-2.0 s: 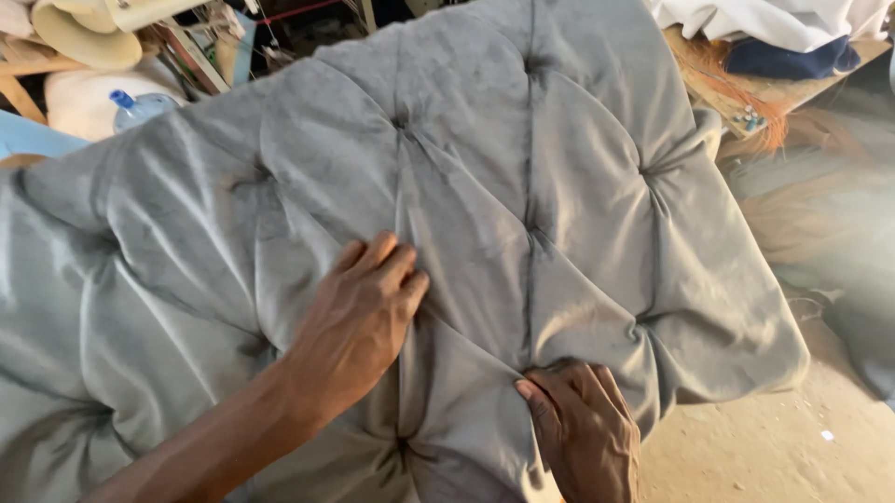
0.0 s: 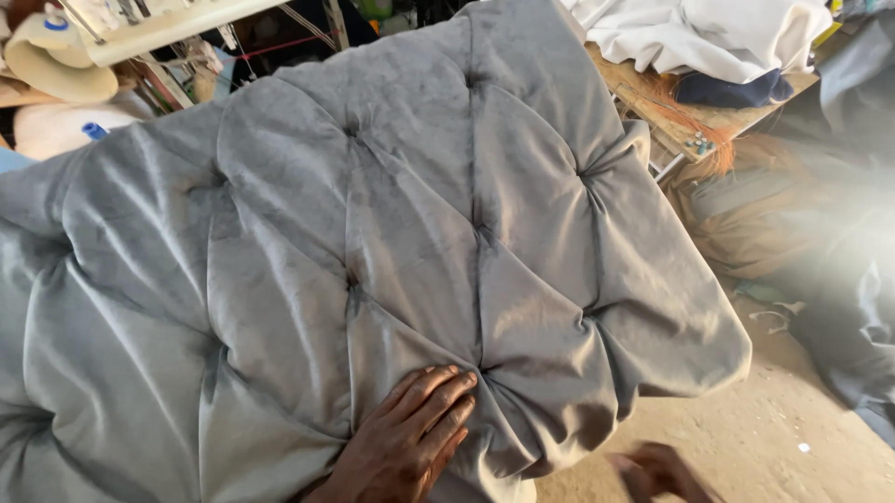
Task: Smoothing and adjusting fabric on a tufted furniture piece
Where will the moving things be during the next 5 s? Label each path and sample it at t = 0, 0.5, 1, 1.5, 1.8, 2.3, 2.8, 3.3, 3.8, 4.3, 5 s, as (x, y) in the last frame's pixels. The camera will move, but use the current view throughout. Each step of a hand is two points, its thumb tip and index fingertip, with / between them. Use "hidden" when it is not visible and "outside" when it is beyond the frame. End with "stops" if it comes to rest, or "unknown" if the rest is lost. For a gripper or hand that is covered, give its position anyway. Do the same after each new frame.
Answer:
grey tufted velvet upholstery: (350, 279) (360, 295) (354, 288) (354, 287) (375, 287) (370, 288) (371, 286) (358, 290) stops
left hand: (471, 430)/(475, 404) (452, 437)/(465, 419) (368, 478)/(369, 435) (396, 454)/(375, 448) (454, 464)/(469, 421) (468, 462)/(460, 445) (467, 402)/(476, 384) (479, 365)/(459, 364) (478, 355)/(461, 360) (492, 430)/(491, 397) (458, 485)/(459, 488)
right hand: (604, 465)/(586, 434) (515, 427)/(493, 381) (536, 462)/(508, 378) (573, 431)/(585, 438) (518, 427)/(525, 425) (549, 438)/(552, 435) (540, 432)/(527, 412) (493, 423)/(485, 379) (491, 408)/(496, 388) (518, 397)/(517, 382) (489, 383)/(531, 367)

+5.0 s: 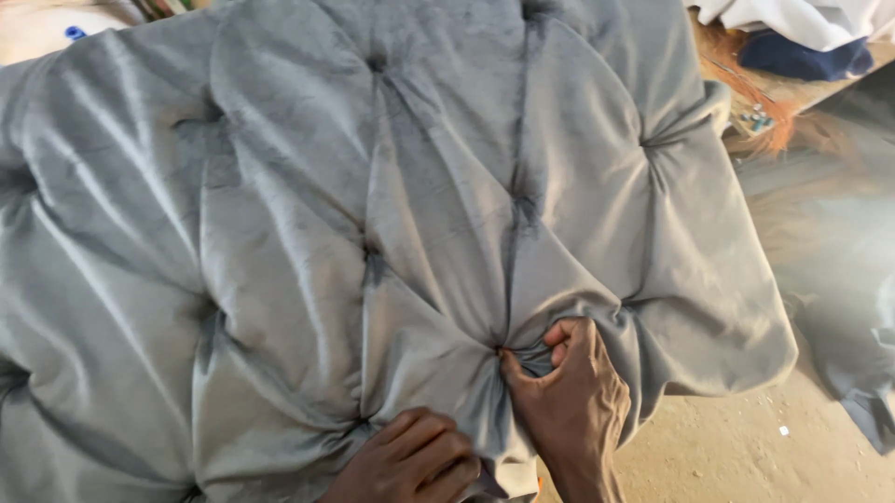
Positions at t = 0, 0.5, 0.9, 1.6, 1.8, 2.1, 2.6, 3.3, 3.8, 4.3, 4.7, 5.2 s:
grey tufted velvet upholstery: (366, 249) (351, 260) (366, 248) (334, 257) (339, 260) (354, 260) (331, 267) (343, 261) (366, 254) (402, 213) (408, 198) (394, 239)
left hand: (470, 468)/(469, 469) (385, 486)/(394, 466) (388, 480)/(397, 461) (385, 442)/(380, 416) (400, 452)/(364, 398) (410, 436)/(368, 404) (446, 345)/(395, 284) (457, 319)/(388, 256) (408, 281)/(393, 284) (407, 304)/(372, 257) (444, 322)/(369, 257) (532, 293)/(512, 277)
right hand: (506, 358)/(553, 347) (528, 382)/(510, 351) (539, 388)/(500, 333) (536, 383)/(504, 338) (540, 391)/(505, 340) (531, 392)/(500, 333) (525, 394)/(494, 330) (506, 371)/(486, 334) (512, 391)/(490, 349) (521, 410)/(504, 367) (638, 360)/(620, 327) (608, 354)/(590, 298)

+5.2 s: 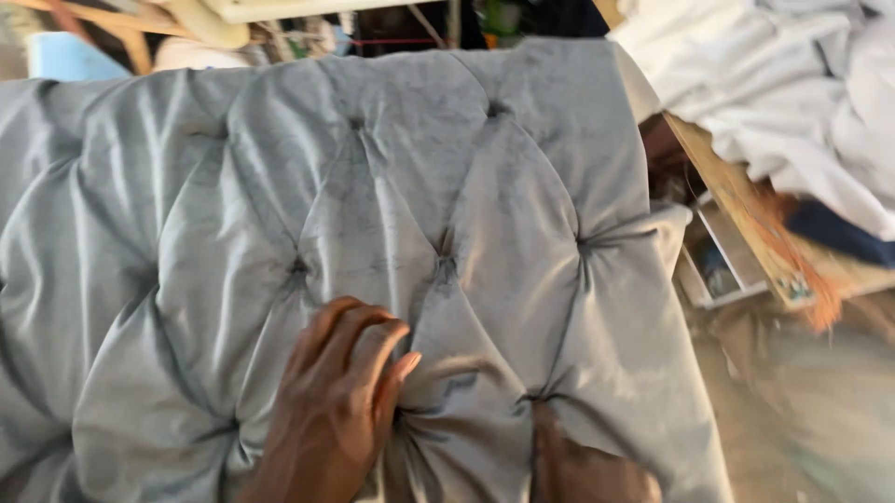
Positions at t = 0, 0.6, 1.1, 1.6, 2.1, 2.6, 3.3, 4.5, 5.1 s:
grey tufted velvet upholstery: (336, 272) (317, 284) (335, 266) (363, 250) (353, 257) (374, 254) (375, 251) (350, 277) (356, 273)
left hand: (413, 347)/(401, 327) (460, 271)/(437, 277) (453, 288)/(458, 292) (458, 303)/(455, 280) (504, 348)/(447, 266) (553, 330)/(535, 319) (576, 299)/(563, 304) (541, 450)/(536, 438) (546, 455)/(546, 432)
right hand: (533, 460)/(534, 396) (534, 464)/(515, 409) (515, 456)/(511, 425) (507, 464)/(515, 427) (596, 312)/(573, 270) (689, 281)/(681, 268) (707, 270)/(726, 275) (575, 270)/(577, 248) (581, 288)/(576, 253)

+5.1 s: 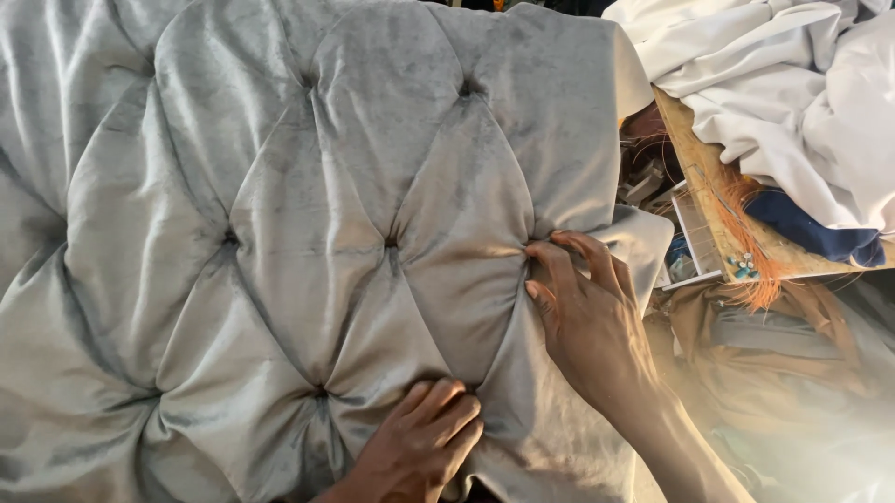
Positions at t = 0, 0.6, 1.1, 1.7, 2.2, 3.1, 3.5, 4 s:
grey tufted velvet upholstery: (301, 245) (298, 245) (281, 256) (299, 258) (272, 251) (125, 311) (138, 257) (189, 241)
left hand: (475, 442)/(479, 419) (471, 444)/(475, 409) (496, 450)/(501, 404) (522, 406)/(512, 405) (550, 446)/(513, 392) (27, 471)/(4, 454) (64, 456)/(52, 451) (30, 372)/(30, 359)
right hand: (533, 285)/(534, 249) (533, 289)/(531, 252) (532, 293)/(530, 246) (544, 253)/(546, 207) (536, 265)/(546, 227) unknown

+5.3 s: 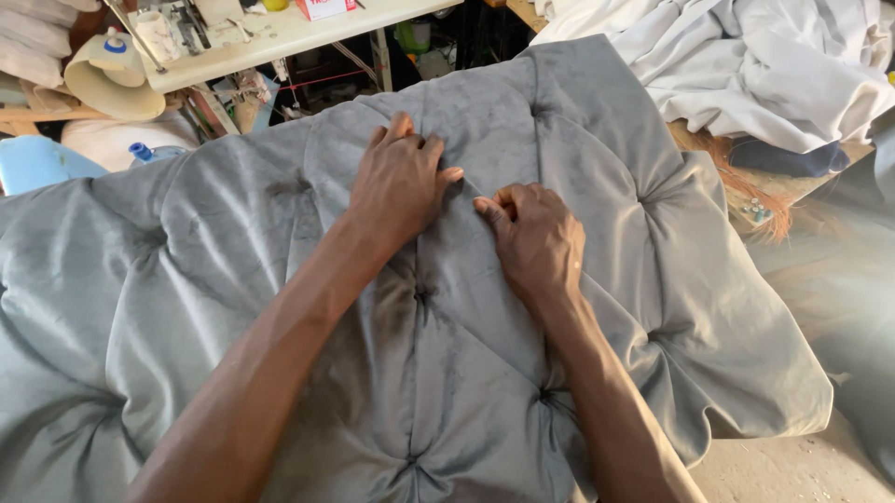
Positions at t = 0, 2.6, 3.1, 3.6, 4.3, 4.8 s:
grey tufted velvet upholstery: (399, 300) (421, 404) (482, 372) (515, 323) (507, 316) (491, 320)
left hand: (462, 171)/(432, 166) outside unknown
right hand: (479, 199)/(502, 210) outside/(542, 501) (596, 480)/(584, 462) (600, 230)/(577, 244) (588, 233)/(556, 213) (611, 223)/(552, 211)

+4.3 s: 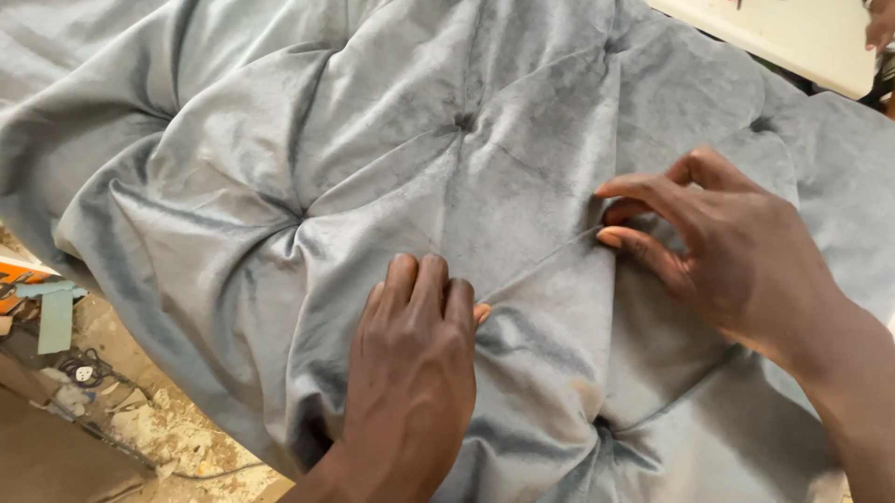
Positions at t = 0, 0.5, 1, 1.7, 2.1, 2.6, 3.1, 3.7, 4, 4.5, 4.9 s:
grey tufted velvet upholstery: (447, 217) (436, 212) (214, 165) outside outside outside outside outside outside outside outside
left hand: (482, 302)/(455, 320) (481, 333)/(447, 348) (88, 379)/(93, 379) outside outside (27, 50)/(79, 97) (56, 73)/(98, 124) outside outside outside outside
right hand: (605, 247)/(602, 194) (640, 271)/(600, 185) unknown

